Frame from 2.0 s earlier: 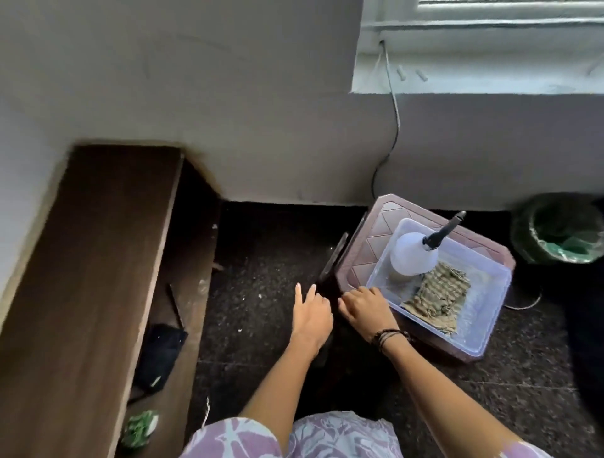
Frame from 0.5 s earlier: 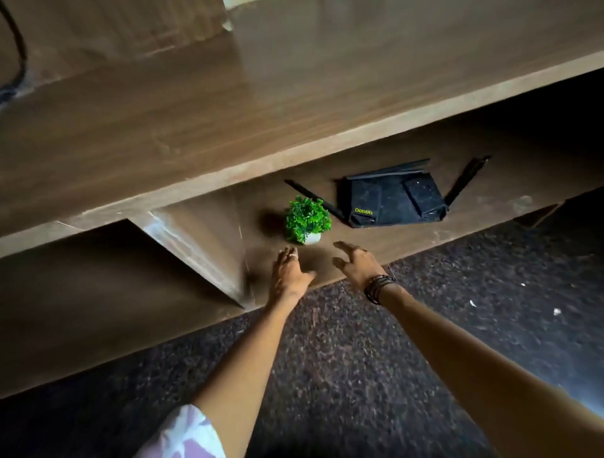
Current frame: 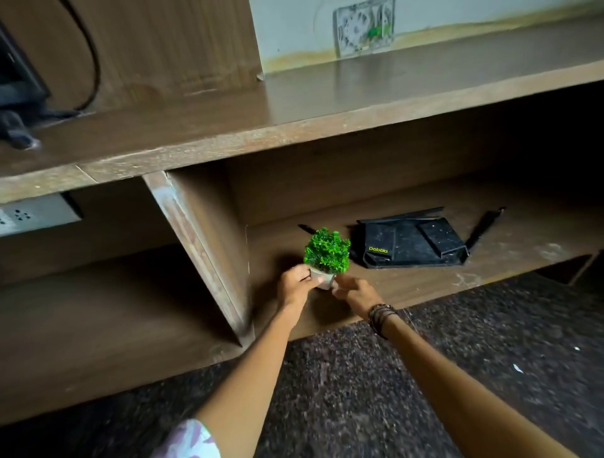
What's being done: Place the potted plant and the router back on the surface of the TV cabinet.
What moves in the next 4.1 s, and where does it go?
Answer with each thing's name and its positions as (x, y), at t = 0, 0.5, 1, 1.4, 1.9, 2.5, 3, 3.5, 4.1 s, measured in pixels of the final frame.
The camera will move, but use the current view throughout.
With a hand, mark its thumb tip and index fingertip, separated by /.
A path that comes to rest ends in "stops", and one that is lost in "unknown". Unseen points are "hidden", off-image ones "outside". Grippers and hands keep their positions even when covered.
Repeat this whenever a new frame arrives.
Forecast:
small green plant in white pot: (327, 257) (366, 254) (408, 199) (359, 35) (243, 35) (247, 46) stops
black router with antennas: (412, 243) (412, 243) (412, 243) (412, 243) (412, 243) (412, 243) (408, 241) (413, 244) (528, 231)
left hand: (316, 285)/(310, 270) (347, 282)/(346, 270) (382, 238)/(387, 223) (328, 94)/(335, 54) (228, 72)/(230, 64) (357, 150)/(367, 145) (402, 269)/(373, 226) (408, 261)/(376, 223) (547, 239)/(489, 197)
right hand: (335, 291)/(335, 281) (372, 288)/(374, 281) (415, 250)/(421, 234) (375, 116)/(394, 72) (263, 66)/(269, 58) (365, 152)/(376, 189) (440, 257)/(454, 233) (430, 261)/(453, 229) outside/(601, 199)

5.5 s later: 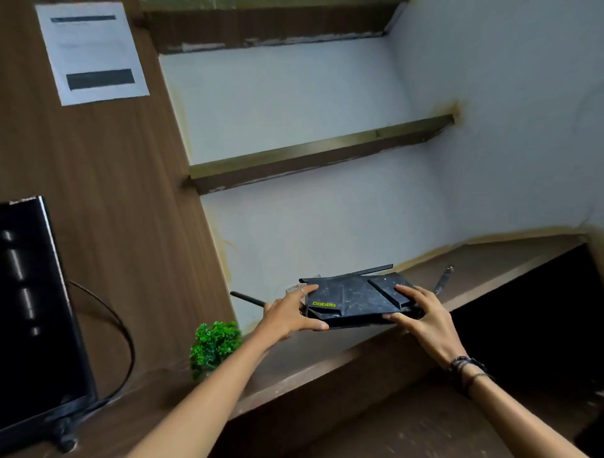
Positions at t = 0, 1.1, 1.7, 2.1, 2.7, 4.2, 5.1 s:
small green plant in white pot: (215, 349) (215, 349) (215, 349) (215, 349) (215, 349) outside outside
black router with antennas: (359, 298) (335, 326) (333, 322) stops
left hand: (329, 324)/(318, 284) (316, 343)/(302, 315) (317, 348)/(309, 327) (318, 355)/(313, 334) (205, 418)/(203, 409) outside outside
right hand: (384, 317)/(392, 286) (341, 325)/(336, 300) (338, 342)/(330, 322) (335, 344)/(332, 327) (264, 352)/(262, 346) outside outside

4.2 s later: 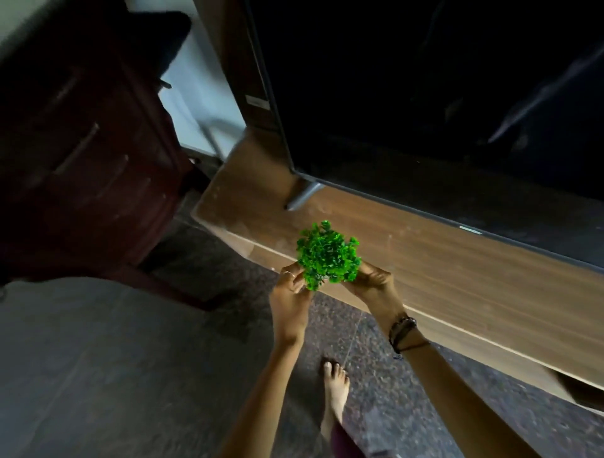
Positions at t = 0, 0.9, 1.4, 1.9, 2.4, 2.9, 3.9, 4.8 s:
small green plant in white pot: (327, 256) (250, 173) (249, 175) (249, 175) hidden hidden hidden hidden
left hand: (319, 281)/(310, 265) (251, 200)/(248, 186) (252, 231)/(256, 212) (405, 321)/(403, 291) outside outside outside outside
right hand: (338, 285)/(328, 264) (264, 214)/(254, 188) (286, 225)/(282, 206) (424, 331)/(424, 325) outside outside outside outside

